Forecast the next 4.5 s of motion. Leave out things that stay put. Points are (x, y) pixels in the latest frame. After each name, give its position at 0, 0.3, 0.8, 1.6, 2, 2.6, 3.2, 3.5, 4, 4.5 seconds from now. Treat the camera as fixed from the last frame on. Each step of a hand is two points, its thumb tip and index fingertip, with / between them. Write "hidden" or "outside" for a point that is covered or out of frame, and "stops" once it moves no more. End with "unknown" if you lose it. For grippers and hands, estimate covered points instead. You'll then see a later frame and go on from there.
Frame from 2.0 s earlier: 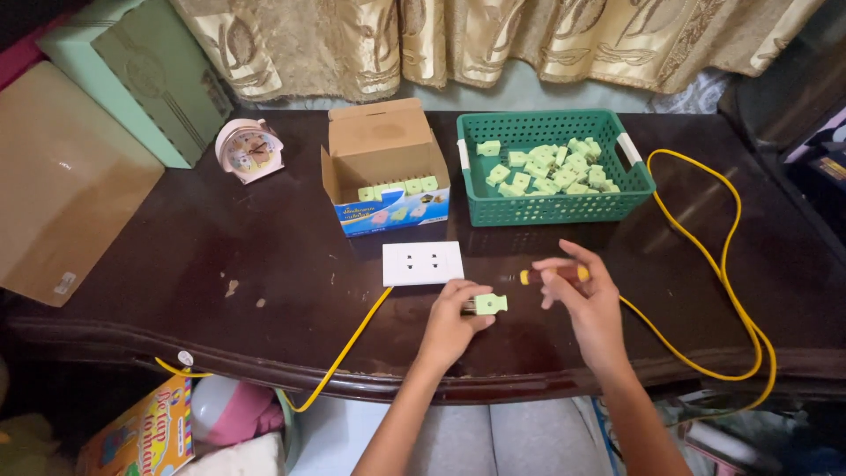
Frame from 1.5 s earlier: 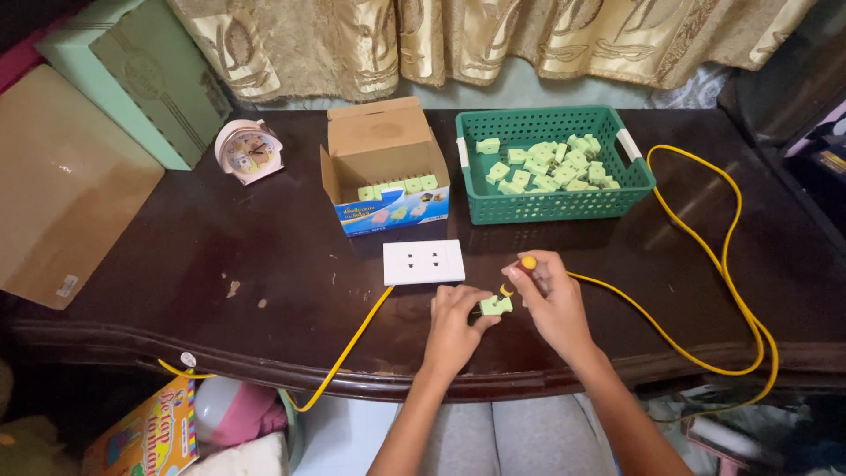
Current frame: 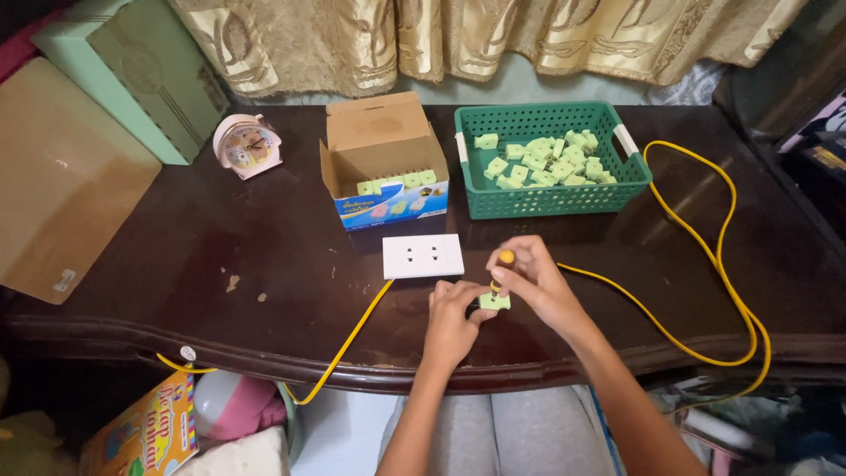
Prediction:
right hand: (497, 274)/(498, 246) (506, 262)/(512, 257) (510, 262)/(495, 251) (503, 258)/(487, 241) (508, 263)/(497, 240) (499, 261)/(502, 247) (500, 260)/(508, 254) (500, 256)/(485, 249) (505, 256)/(506, 253) (503, 263)/(509, 253)

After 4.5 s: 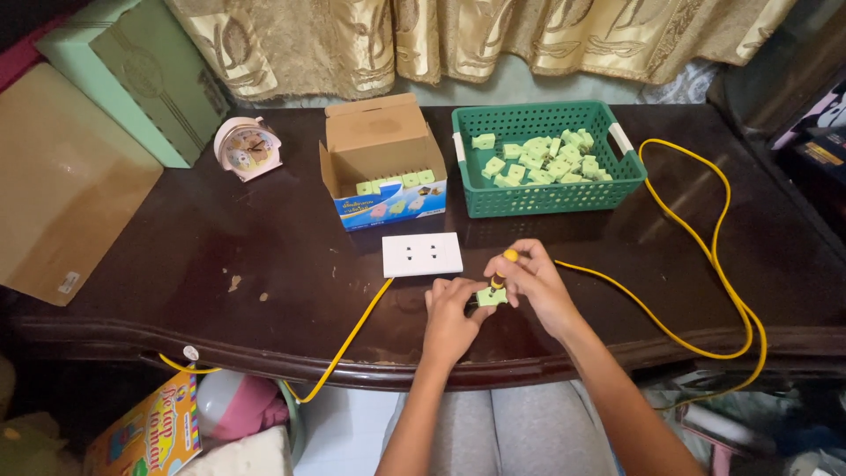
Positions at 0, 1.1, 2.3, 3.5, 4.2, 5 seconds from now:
red and yellow screwdriver: (501, 272) (501, 266) (520, 267) (525, 264) (533, 268) (509, 284)
left hand: (494, 312)/(488, 290) (493, 311)/(488, 289) (492, 327)/(479, 284) (501, 286)/(487, 265) (470, 294)/(467, 291) (473, 266)/(468, 254)
right hand: (501, 260)/(507, 250) (494, 263)/(497, 248) (536, 251)/(529, 245) (546, 261)/(542, 253) (524, 278)/(542, 258) (496, 285)/(496, 269)

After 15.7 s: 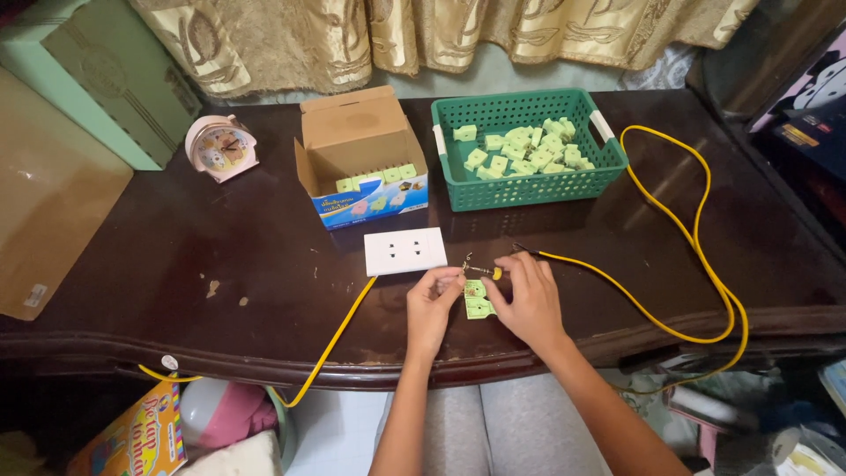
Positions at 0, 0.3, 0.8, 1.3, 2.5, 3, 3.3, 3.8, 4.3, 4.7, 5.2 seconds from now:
metal plug prong: (465, 267) (464, 268) (465, 267) (463, 267) (432, 290) (432, 290) (432, 290) (432, 290) hidden hidden hidden
metal plug prong: (468, 292) (468, 292) (468, 292) (468, 292) (468, 292) (468, 292) (468, 292) (468, 292) (468, 292) (467, 295) (471, 261)

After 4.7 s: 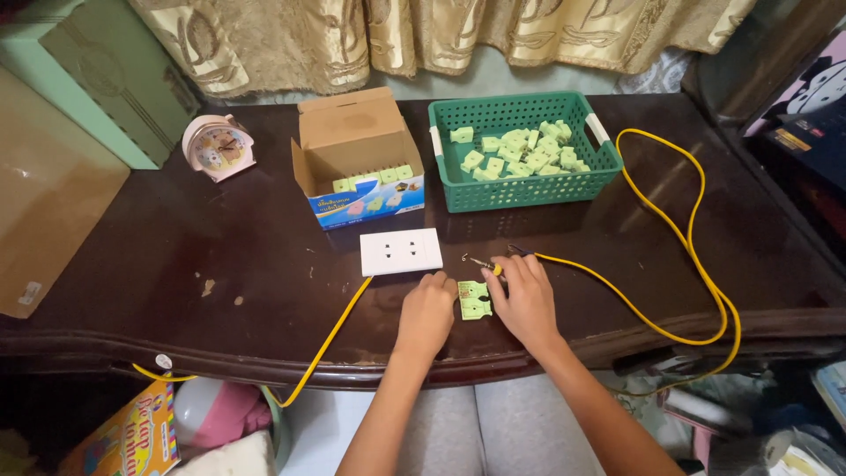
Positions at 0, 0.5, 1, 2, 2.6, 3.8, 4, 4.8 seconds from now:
metal plug prong: (460, 294) (464, 260) (464, 258) (460, 262) stops
left hand: (450, 294)/(448, 301) (456, 270)/(458, 269) (459, 271)/(457, 258) (458, 277)/(455, 265) stops

